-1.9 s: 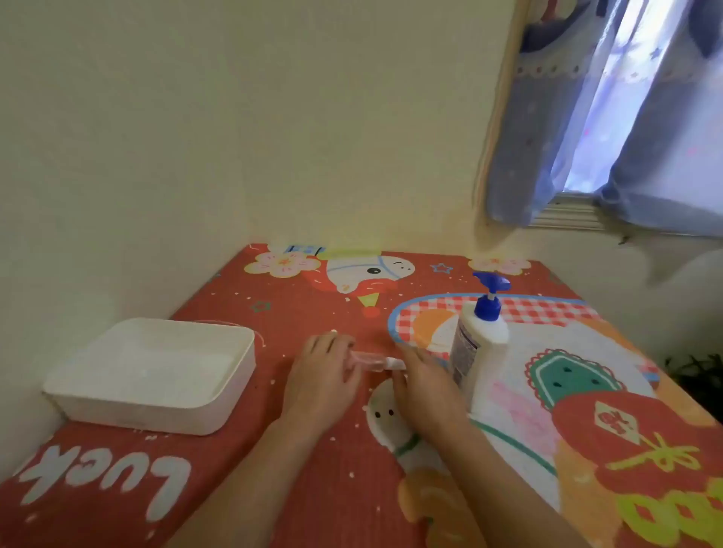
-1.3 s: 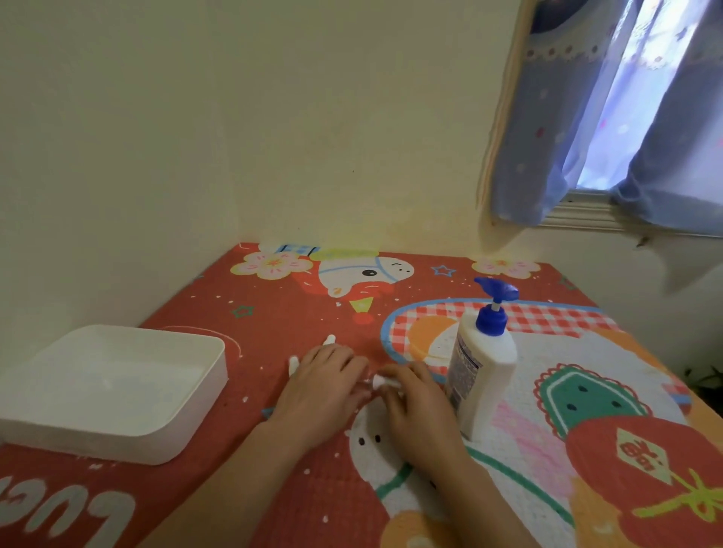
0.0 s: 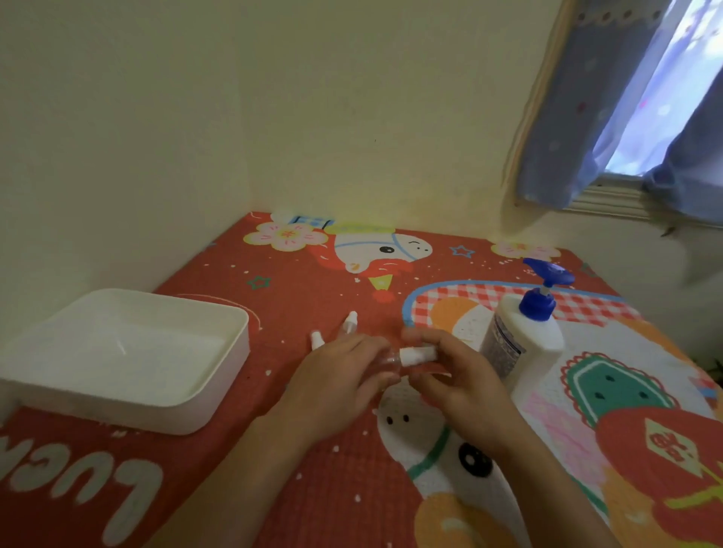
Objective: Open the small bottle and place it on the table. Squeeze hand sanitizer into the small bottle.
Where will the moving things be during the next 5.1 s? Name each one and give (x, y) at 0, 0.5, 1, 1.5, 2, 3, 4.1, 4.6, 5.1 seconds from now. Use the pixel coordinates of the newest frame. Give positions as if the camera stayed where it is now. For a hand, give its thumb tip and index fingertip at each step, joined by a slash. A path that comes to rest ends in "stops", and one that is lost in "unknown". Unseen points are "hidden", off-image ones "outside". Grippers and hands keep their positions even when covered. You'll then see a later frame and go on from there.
small clear plastic bottle: (384, 359) (379, 365) (377, 364) (342, 362) (354, 365) (516, 385) (481, 372) stops
white spray cap with tube: (417, 355) (409, 359) (405, 354) (417, 361) (407, 382) (458, 406) stops
white sanitizer bottle with blue pump: (520, 350) (520, 350) (520, 350) (520, 350) (520, 350) (517, 352) (503, 374) stops
left hand: (393, 370)/(388, 353) (386, 376)/(384, 356) (384, 374)/(381, 354) (365, 366)/(357, 346) (376, 368)/(366, 342) (534, 369)/(540, 353) (495, 353)/(508, 341) (491, 357)/(497, 350) (500, 359)/(499, 351)
right hand: (407, 369)/(402, 334) (400, 378)/(398, 337) (397, 355)/(393, 348) (418, 355)/(411, 347) (394, 369)/(399, 348) (520, 358)/(530, 311) (508, 261)/(534, 279) (533, 282)/(510, 262) (537, 280)/(500, 274)

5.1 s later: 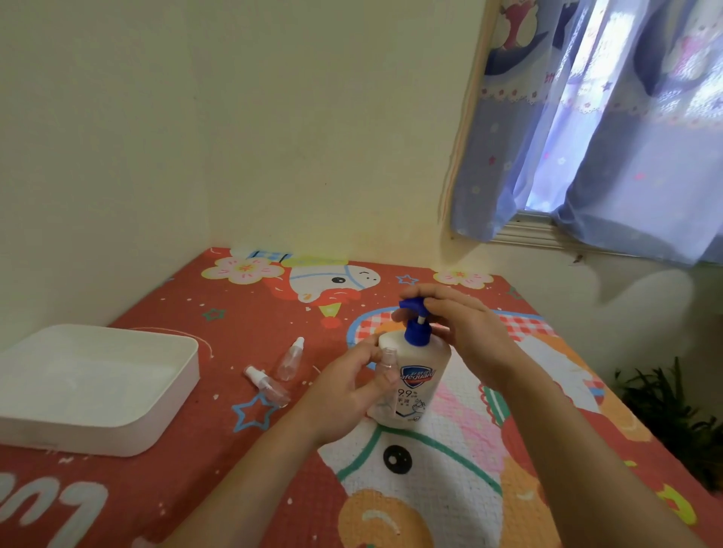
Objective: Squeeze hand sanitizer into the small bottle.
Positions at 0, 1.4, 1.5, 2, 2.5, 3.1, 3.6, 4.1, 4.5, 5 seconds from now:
small clear plastic bottle: (386, 376) (369, 327) (371, 326) (364, 332) (366, 328) (369, 332) (370, 326) (365, 328) (363, 335) (361, 329)
white sanitizer bottle with blue pump: (410, 379) (405, 398) stops
left hand: (399, 365)/(404, 360) (391, 334)/(391, 310) (393, 336)/(388, 318) (387, 345)/(387, 323) (389, 340)/(389, 317) (388, 347)/(379, 323) (388, 339)/(383, 315) (375, 341)/(376, 316) (376, 348)/(377, 320) (376, 341)/(373, 310)
right hand: (429, 301)/(401, 297) (404, 312)/(397, 323) (400, 311)/(398, 324) (412, 318)/(404, 327) (399, 307)/(399, 339) (411, 320)/(403, 322) (401, 316)/(406, 342) (412, 319)/(410, 327) (414, 324)/(410, 329) (402, 315)/(411, 341)

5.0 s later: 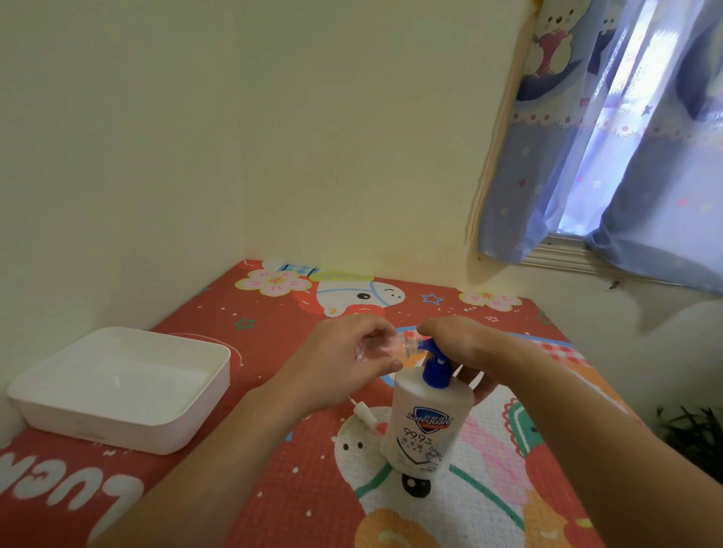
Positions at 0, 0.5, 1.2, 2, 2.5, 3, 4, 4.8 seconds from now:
right hand: (425, 336)/(434, 363) (437, 345)/(436, 352) (425, 336)/(429, 360) (424, 321)/(431, 365) (440, 338)/(434, 344) (423, 329)/(430, 365) (429, 338)/(432, 361) (437, 341)/(435, 350)

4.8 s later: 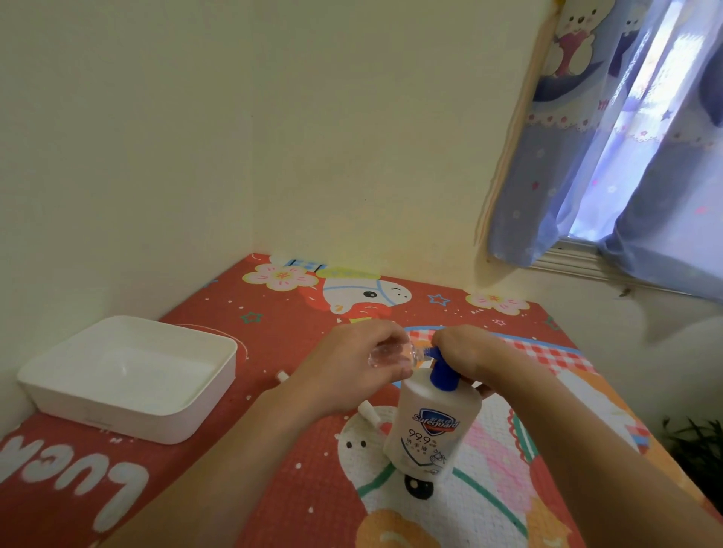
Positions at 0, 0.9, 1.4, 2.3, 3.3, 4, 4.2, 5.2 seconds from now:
right hand: (444, 343)/(442, 352) (453, 339)/(448, 347) (431, 325)/(438, 367) (432, 330)/(438, 364) (441, 343)/(442, 360) (447, 342)/(443, 348) stops

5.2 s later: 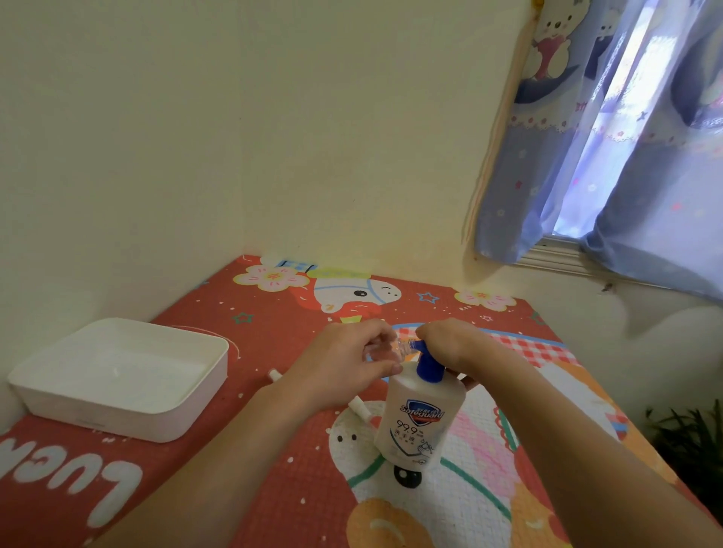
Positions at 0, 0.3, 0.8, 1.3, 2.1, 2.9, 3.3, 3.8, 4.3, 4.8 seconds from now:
right hand: (433, 339)/(428, 345) (422, 321)/(434, 363) (433, 335)/(430, 341) (416, 309)/(425, 356) (431, 340)/(426, 350) (429, 338)/(426, 351) (425, 333)/(426, 349) (410, 317)/(418, 354) (416, 325)/(420, 349) (415, 326)/(416, 339)

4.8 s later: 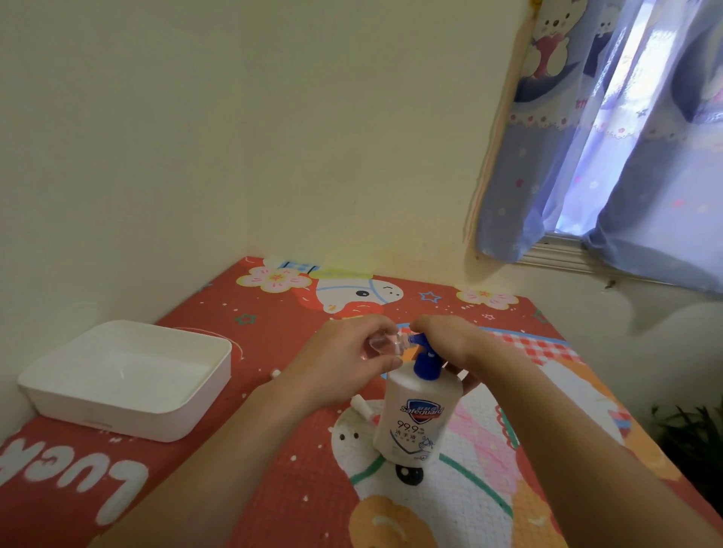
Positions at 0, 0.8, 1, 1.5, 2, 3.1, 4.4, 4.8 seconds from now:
left hand: (401, 357)/(399, 331) (401, 357)/(399, 330) (402, 357)/(400, 331) (401, 364)/(399, 341) (401, 358)/(398, 333) (402, 361)/(399, 337) (403, 366)/(400, 349) (403, 359)/(400, 343)
right hand: (416, 326)/(416, 339) (417, 317)/(417, 352) (423, 329)/(420, 339) (427, 340)/(427, 348) (426, 330)/(420, 335) (428, 330)/(422, 335) (424, 341)/(424, 347) (418, 321)/(421, 351)

